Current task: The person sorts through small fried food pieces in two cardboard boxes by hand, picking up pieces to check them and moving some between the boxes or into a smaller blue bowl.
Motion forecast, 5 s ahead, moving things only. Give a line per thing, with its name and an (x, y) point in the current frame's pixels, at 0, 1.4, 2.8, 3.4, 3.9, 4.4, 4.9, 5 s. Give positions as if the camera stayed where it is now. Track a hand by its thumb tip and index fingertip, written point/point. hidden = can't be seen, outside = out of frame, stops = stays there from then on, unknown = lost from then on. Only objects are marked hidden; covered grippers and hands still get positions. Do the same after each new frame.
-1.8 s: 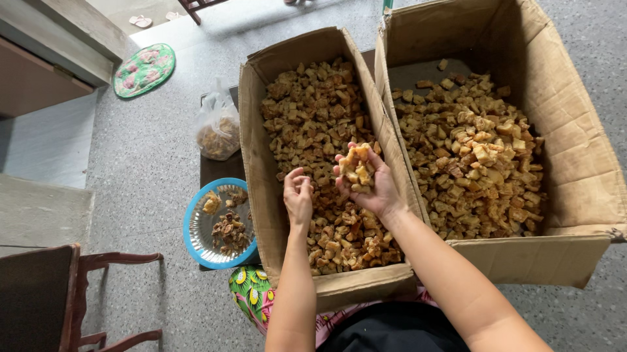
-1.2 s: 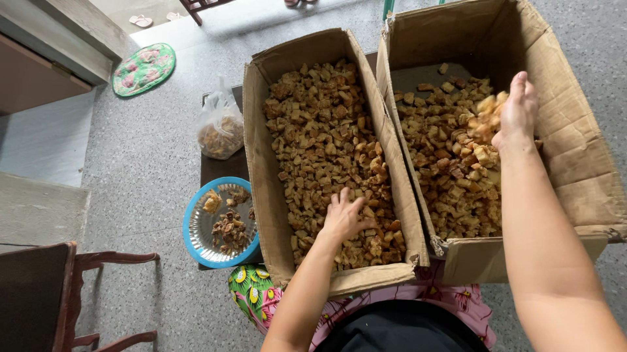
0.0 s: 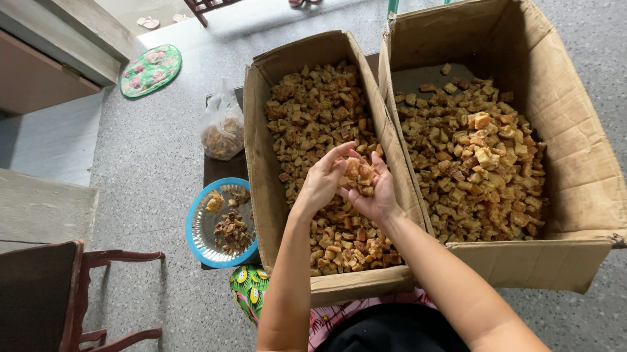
handful of fried food pieces: (357, 175) (364, 166) (357, 171) (368, 166) (372, 164) (369, 165) (353, 179) (348, 187)
left hand: (345, 159)/(354, 143) (330, 199)/(311, 181) (314, 144)/(336, 145) (343, 194)/(343, 177) (322, 180)/(333, 171) (323, 176)/(330, 170) (316, 180)/(315, 164) (316, 182)/(315, 164)
right hand: (375, 152)/(347, 150) (389, 147)/(364, 147) (375, 154)/(353, 150) (390, 145)/(369, 143) (394, 144)/(374, 144) (388, 144)/(369, 145) (358, 158)/(347, 161) (348, 169)/(337, 170)

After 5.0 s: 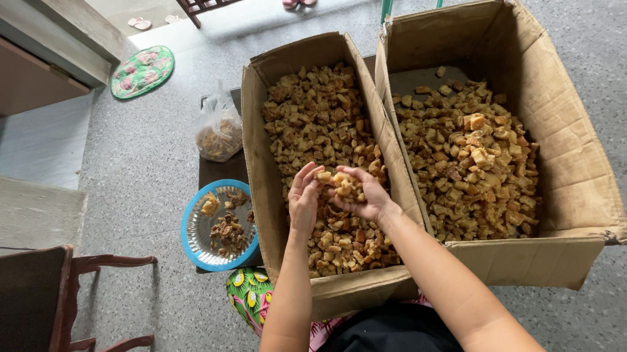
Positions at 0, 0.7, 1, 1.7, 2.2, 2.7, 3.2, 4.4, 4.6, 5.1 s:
handful of fried food pieces: (347, 187) (344, 201) (345, 201) (344, 199) (340, 205) (342, 204) (343, 194) hidden hidden hidden
golden fried food piece: (322, 177) (332, 175) (334, 175) (334, 176) (326, 186) (332, 182) (327, 175) (330, 178) (335, 182) (337, 185)
left hand: (315, 181)/(314, 163) (330, 178)/(329, 167) (332, 176)/(330, 167) (325, 176)/(329, 166) (329, 185)/(328, 180) (335, 179)/(332, 181) (330, 181)/(325, 166) (323, 183)/(322, 169) (333, 183)/(333, 177) (329, 182)/(336, 183)
right hand: (347, 168)/(336, 169) (342, 174)/(335, 180) (343, 175)/(338, 181) (344, 171)/(334, 175) (336, 181)/(330, 182) (340, 181)/(334, 180) (357, 166)/(337, 173) (333, 186)/(330, 168) (338, 190)/(335, 171) (338, 189)/(337, 181)

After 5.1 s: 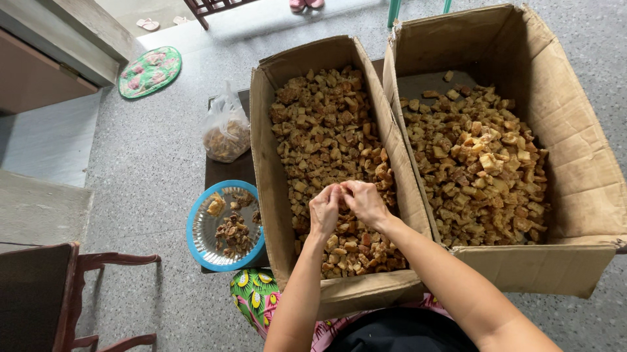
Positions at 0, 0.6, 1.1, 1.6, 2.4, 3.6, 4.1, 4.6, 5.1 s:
golden fried food piece: (341, 188) (345, 182) (433, 125) hidden hidden hidden hidden hidden hidden
handful of fried food pieces: hidden hidden hidden hidden hidden (352, 181) (339, 190) (336, 193) (340, 199)
left hand: (334, 185)/(341, 185) (334, 184)/(334, 171) (323, 182)/(320, 188) (315, 183)/(311, 184) (351, 198)/(339, 179) (354, 190)/(350, 176) (334, 190)/(328, 175) (326, 190)/(324, 181) (319, 191)/(322, 181)
right hand: (342, 191)/(341, 183) (360, 164)/(343, 176) (442, 110)/(436, 119) (359, 138)/(359, 127) (357, 198)/(360, 165) (376, 157)/(343, 165) (346, 178)/(337, 178) (337, 189)/(332, 185) (345, 177)/(333, 182)

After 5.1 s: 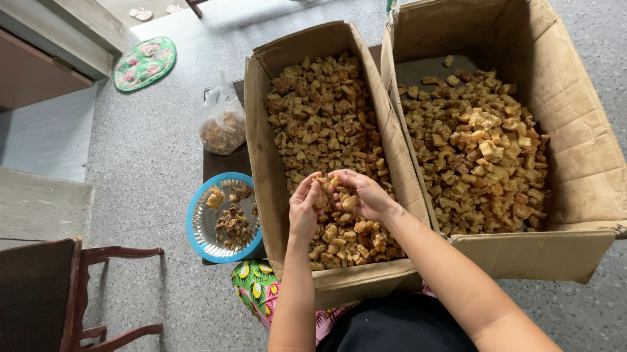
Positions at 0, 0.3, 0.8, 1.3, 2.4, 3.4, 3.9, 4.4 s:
handful of fried food pieces: (337, 193) (341, 184) (349, 176) (357, 180) (376, 166) hidden hidden hidden
left hand: (316, 185)/(319, 175) (333, 181)/(332, 166) (307, 172)/(313, 161) (343, 159)/(349, 143) (303, 177)/(304, 174) (314, 172)/(295, 162) (333, 169)/(299, 144) (330, 176)/(302, 156)
right hand: (341, 171)/(330, 176) (364, 155)/(335, 165) (383, 146)/(346, 151) (376, 150)/(344, 159) (388, 133)/(366, 146) (376, 148)/(375, 146) (378, 165)/(378, 164) (366, 157)/(366, 157)

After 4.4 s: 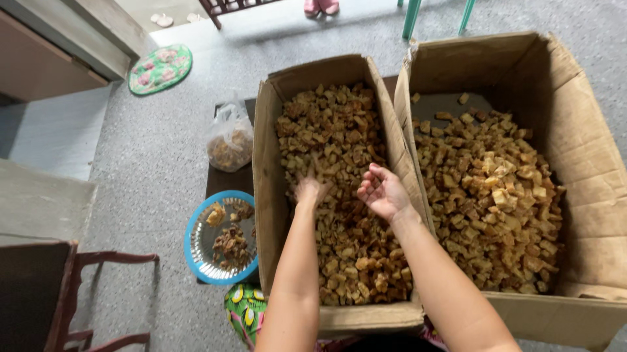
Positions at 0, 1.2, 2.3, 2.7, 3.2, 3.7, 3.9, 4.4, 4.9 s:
handful of fried food pieces: hidden (337, 200) (336, 200) (334, 195) (332, 195) (329, 199) (322, 201) (317, 200) (318, 195)
left hand: (336, 183)/(309, 161) (323, 180)/(330, 174) (332, 187)/(337, 181) (321, 186)/(330, 178) (314, 185)/(318, 176) (303, 183)/(313, 175) (297, 183)/(308, 177) (297, 183)/(309, 176) (293, 181)/(313, 173)
right hand: (374, 167)/(373, 167) (357, 171)/(352, 164) (341, 177)/(337, 179) (354, 172)/(337, 168) (355, 166)/(342, 165) (360, 159)/(357, 170) (348, 174)/(347, 182) (325, 202)/(322, 190) (329, 198)/(323, 182)

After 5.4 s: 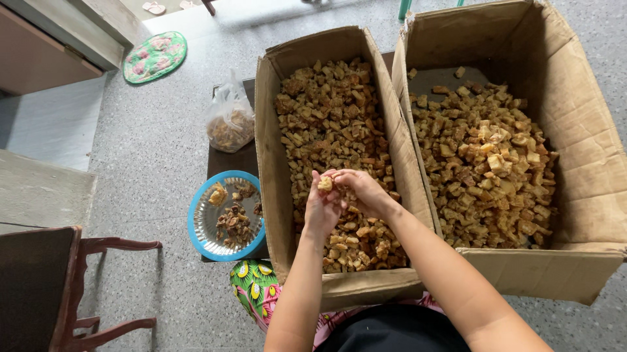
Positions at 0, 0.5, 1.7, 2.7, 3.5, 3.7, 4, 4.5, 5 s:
golden fried food piece: hidden hidden hidden (336, 178) (330, 177) (335, 178) (334, 179) (353, 187) (473, 109)
left hand: (313, 173)/(337, 175) (321, 178)/(321, 170) (309, 176)/(326, 166) (330, 180)/(328, 165) (312, 178)/(317, 170) (326, 177)/(332, 173) (320, 176)/(335, 175) (340, 186)/(341, 169) (350, 189)/(347, 177)
right hand: (336, 179)/(324, 179) (353, 168)/(340, 164) (321, 200)/(326, 173) (459, 107)/(481, 82) (346, 178)/(337, 171) (343, 178)/(336, 173) (347, 176)/(337, 173) (355, 162)/(342, 177) (492, 80)/(471, 93)

